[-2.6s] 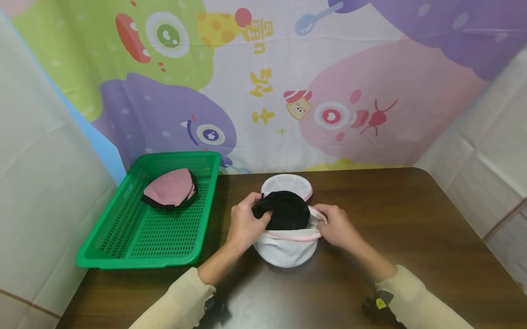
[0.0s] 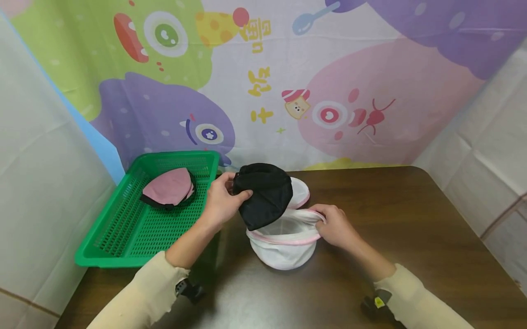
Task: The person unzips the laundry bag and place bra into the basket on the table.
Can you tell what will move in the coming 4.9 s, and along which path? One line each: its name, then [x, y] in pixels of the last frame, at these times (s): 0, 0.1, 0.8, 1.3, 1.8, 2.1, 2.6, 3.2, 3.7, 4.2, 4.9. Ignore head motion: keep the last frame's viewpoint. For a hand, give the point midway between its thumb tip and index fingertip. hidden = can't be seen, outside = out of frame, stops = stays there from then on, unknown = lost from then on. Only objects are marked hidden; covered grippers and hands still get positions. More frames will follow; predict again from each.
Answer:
black bra: [263, 194] [262, 193] [245, 186] [234, 183] [220, 181] [212, 179] [199, 176] [187, 173] [179, 172] [175, 177] [175, 182]
left hand: [245, 184] [244, 184] [229, 177] [220, 176] [208, 175] [200, 172] [186, 170] [170, 166] [162, 166] [158, 171] [158, 175]

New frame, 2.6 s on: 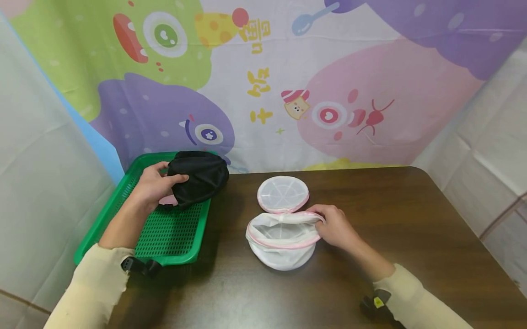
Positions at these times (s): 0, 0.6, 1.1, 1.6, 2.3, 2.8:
black bra: [198, 176] [186, 173] [179, 172] [174, 178] [174, 182] [177, 188]
left hand: [185, 171] [169, 166] [162, 166] [158, 172] [157, 175] [160, 180]

